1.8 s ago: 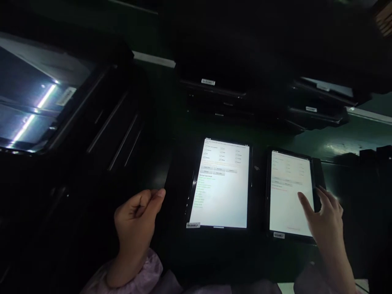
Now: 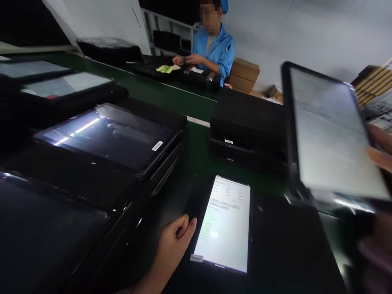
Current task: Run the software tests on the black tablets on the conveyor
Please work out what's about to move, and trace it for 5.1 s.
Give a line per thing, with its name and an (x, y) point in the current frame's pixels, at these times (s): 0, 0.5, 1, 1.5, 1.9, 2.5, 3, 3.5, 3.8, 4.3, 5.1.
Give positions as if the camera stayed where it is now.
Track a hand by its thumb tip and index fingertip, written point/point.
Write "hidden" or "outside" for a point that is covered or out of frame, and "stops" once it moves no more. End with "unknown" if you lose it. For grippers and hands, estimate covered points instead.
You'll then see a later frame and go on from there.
left hand: (195, 219)/(175, 237) (197, 218)/(177, 237) (199, 216)/(179, 239) (190, 214)/(169, 237) (206, 221)/(191, 237) (200, 214)/(185, 226) (198, 214)/(186, 218) stops

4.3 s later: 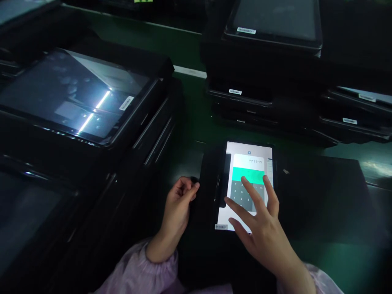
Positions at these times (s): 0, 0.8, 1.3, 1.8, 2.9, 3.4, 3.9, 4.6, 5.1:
black foam tray: (52, 151) (52, 151) (52, 151) (52, 151) (52, 151) (52, 151) (56, 147) (38, 134) (199, 178)
black tablet with white label: (24, 222) (24, 222) (24, 222) (24, 222) (24, 222) (24, 222) outside outside (140, 203)
black tablet with white label: (75, 94) (75, 94) (75, 94) (75, 94) (75, 94) (75, 94) (84, 92) (58, 80) (244, 167)
left hand: (201, 184)/(186, 192) (200, 185)/(188, 190) (200, 184)/(189, 191) (200, 184)/(188, 192) (201, 183)/(193, 186) unknown
right hand: (236, 213)/(225, 201) (251, 192)/(244, 181) (253, 172)/(247, 162) (257, 170)/(253, 158) (269, 176)/(261, 169) (279, 188)/(270, 177) (289, 194)/(275, 180) (293, 193)/(277, 180) outside/(317, 185)

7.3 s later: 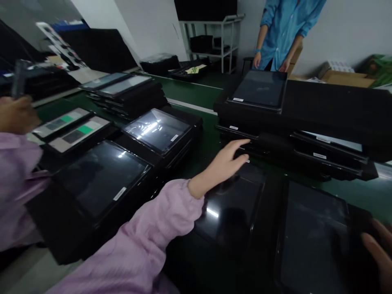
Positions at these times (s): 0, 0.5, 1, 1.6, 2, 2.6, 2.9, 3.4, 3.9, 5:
black tablet with white label: (232, 204) (222, 195) stops
black tablet with white label: hidden (310, 249) (309, 240) stops
left hand: (244, 157)/(248, 142) (191, 178)/(199, 176) (212, 189)/(203, 160) (198, 177)/(197, 166) (194, 189)/(194, 171) (205, 194)/(187, 160) (195, 198)/(178, 161) (198, 197)/(183, 165) (197, 207)/(194, 175) (193, 204)/(191, 173)

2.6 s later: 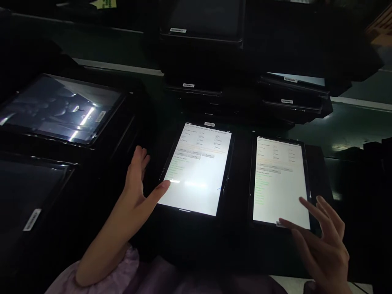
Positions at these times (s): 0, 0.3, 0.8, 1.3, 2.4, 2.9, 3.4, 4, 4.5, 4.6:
left hand: (169, 178)/(133, 143) (159, 186)/(117, 149) (161, 184)/(132, 152) (166, 194)/(154, 159) (161, 193)/(149, 158) (145, 160)/(148, 153) (137, 157)/(146, 154) (141, 162)/(149, 155) stops
right hand: (294, 226)/(281, 223) (296, 219)/(284, 212) (293, 227)/(279, 227) (281, 225)/(266, 215) (288, 225)/(278, 219) (308, 189)/(298, 179) (305, 183)/(294, 175) (282, 194)/(271, 187) (309, 183)/(300, 176) (310, 182)/(301, 176)

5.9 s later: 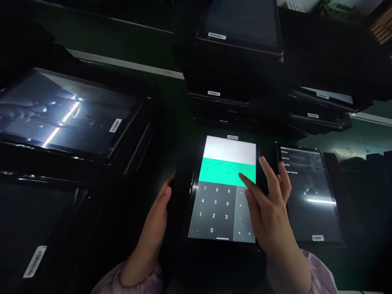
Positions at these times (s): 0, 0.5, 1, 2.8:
left hand: (170, 181)/(176, 173) (185, 190)/(176, 164) (206, 183)/(183, 149) (205, 142)/(198, 130)
right hand: (247, 192)/(237, 176) (253, 190)/(243, 177) (237, 201)/(226, 187) (314, 178)/(308, 162)

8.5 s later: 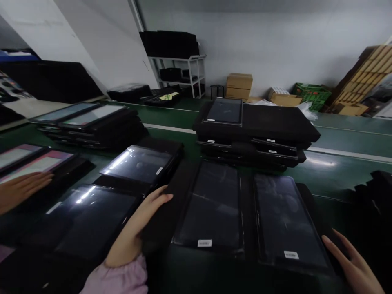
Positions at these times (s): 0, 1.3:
black tablet with white label: (211, 204) (220, 202)
black tablet with white label: (287, 220) (281, 215)
right hand: (320, 231)/(318, 227) (289, 189)/(295, 185)

